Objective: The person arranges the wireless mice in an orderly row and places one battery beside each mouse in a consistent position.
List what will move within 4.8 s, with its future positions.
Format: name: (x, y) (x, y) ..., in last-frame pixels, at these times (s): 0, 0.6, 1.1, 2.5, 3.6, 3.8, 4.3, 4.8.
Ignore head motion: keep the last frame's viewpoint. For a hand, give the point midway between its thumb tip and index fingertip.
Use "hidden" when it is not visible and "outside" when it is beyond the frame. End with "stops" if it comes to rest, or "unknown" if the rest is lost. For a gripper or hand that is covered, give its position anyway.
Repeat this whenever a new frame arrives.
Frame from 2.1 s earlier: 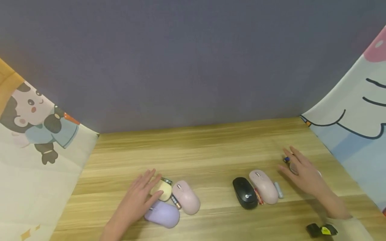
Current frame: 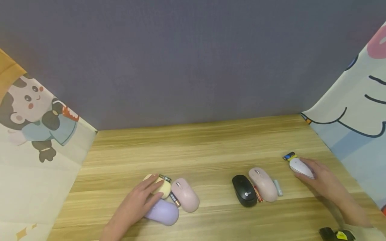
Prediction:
white wireless mouse: (302, 168) (302, 167) (301, 163) (285, 150) (268, 139) (267, 138) (262, 134) (258, 130)
right hand: (302, 167) (301, 166) (300, 164) (285, 150) (269, 138) (267, 137) (262, 133) (258, 129)

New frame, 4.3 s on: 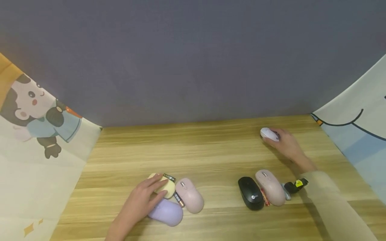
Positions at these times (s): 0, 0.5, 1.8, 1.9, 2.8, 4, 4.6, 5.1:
white wireless mouse: (270, 135) (266, 131) (261, 126) stops
right hand: (270, 134) (266, 130) (262, 125) stops

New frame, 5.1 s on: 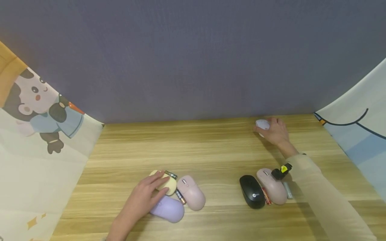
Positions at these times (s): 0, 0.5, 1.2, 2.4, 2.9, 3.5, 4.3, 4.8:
right hand: (265, 123) (267, 124) (266, 123) (271, 146) (270, 158) (268, 168) (266, 179) (265, 179)

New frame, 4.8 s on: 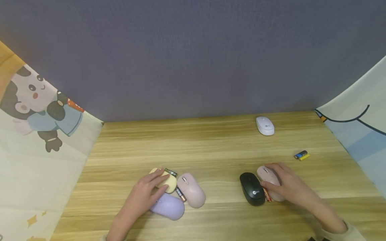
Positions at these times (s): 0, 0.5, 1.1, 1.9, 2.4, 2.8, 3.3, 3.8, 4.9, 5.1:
pink wireless mouse: (271, 183) (272, 184) (272, 183) (272, 173) (268, 166) (263, 159) (255, 150) (246, 142) (230, 134) (228, 132)
right hand: (266, 176) (266, 175) (266, 175) (268, 165) (264, 156) (259, 150) (252, 141) (244, 133) (229, 125) (227, 124)

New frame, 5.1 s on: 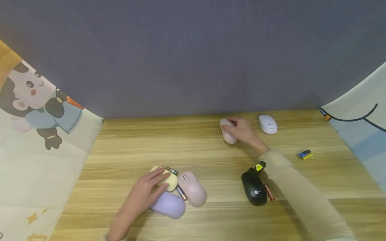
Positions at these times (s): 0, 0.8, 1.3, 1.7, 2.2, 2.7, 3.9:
pink wireless mouse: (229, 131) (226, 128) (223, 128) stops

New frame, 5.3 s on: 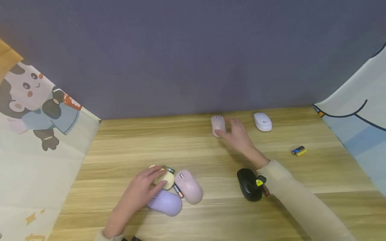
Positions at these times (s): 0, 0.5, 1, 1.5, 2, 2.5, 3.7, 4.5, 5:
pale yellow wireless mouse: (161, 177) (161, 177) (161, 177) (161, 177) (159, 176) (154, 175) (149, 170) (146, 169) (145, 168)
left hand: (167, 178) (166, 175) (158, 171) (160, 174) (158, 172) (153, 171) (151, 169) (149, 167) (147, 166)
right hand: (223, 125) (229, 133) (232, 144) (233, 160) (236, 171) (237, 174) (238, 176) unknown

